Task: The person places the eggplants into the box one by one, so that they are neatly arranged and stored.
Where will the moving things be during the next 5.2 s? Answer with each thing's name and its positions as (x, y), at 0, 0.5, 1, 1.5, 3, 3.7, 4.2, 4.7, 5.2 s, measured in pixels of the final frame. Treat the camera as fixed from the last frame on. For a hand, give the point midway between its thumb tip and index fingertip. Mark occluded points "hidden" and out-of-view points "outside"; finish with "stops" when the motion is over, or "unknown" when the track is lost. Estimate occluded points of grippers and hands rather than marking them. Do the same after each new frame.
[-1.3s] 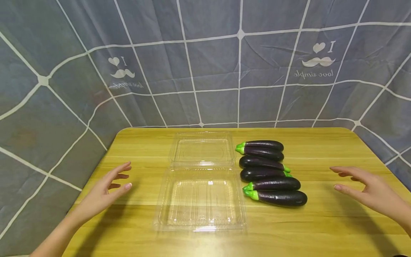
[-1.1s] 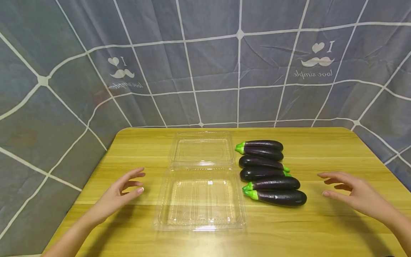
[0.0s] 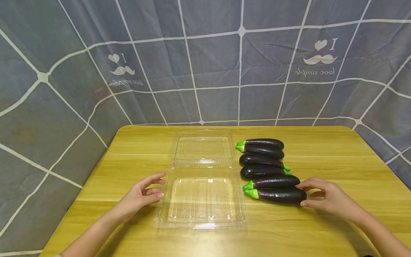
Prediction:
purple eggplant with green stem: (277, 195) (277, 195) (276, 195) (276, 196) (268, 186) (250, 182) (238, 180) (225, 176) (216, 175)
right hand: (297, 197) (296, 198) (296, 199) (296, 198) (289, 187) (270, 182) (258, 180) (244, 176) (233, 174)

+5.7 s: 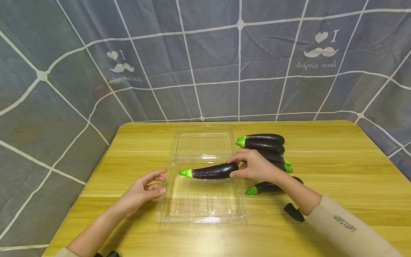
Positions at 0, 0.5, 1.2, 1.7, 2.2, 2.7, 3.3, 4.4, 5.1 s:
purple eggplant with green stem: (210, 172) (207, 173) (204, 174) stops
right hand: (226, 170) (222, 172) (216, 174) (214, 174) (213, 174) (223, 165) (256, 165) (293, 177) (293, 183)

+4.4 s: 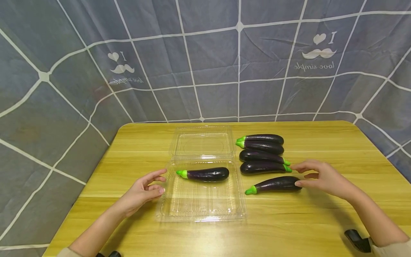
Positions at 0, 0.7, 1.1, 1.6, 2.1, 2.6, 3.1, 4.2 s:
purple eggplant with green stem: (275, 184) (275, 184) (274, 184) (274, 184) (274, 183) (276, 182) (275, 178) (269, 174)
right hand: (292, 177) (292, 183) (290, 183) (290, 184) (291, 182) (293, 181) (293, 177) (286, 171)

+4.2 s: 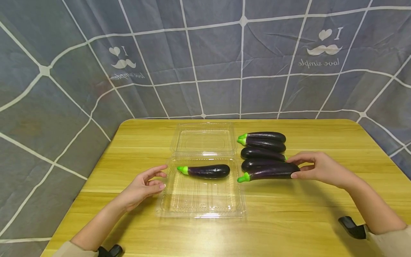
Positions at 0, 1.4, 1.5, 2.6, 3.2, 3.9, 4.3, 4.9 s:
purple eggplant with green stem: (270, 171) (222, 171) (220, 170) (208, 178) (202, 185) (202, 188) stops
right hand: (288, 169) (237, 167) (235, 167) (220, 175) (215, 182) (215, 183) (221, 176) (245, 166)

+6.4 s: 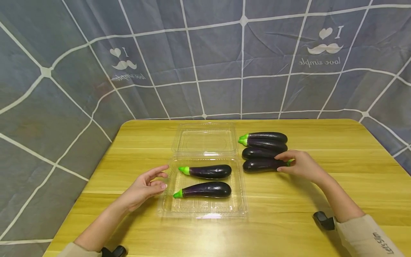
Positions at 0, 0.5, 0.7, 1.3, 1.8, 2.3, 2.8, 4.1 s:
purple eggplant with green stem: (266, 165) (266, 166) (265, 166) (263, 166) (264, 164) (267, 162) (267, 157) (230, 168)
right hand: (275, 165) (273, 168) (272, 169) (270, 170) (272, 169) (274, 166) (274, 162) (236, 170)

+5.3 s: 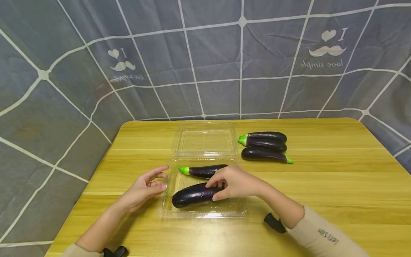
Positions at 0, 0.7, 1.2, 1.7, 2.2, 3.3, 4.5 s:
purple eggplant with green stem: (202, 193) (203, 201) stops
right hand: (208, 195) (206, 201) (208, 198) (224, 181) (248, 167) (276, 152) (278, 155)

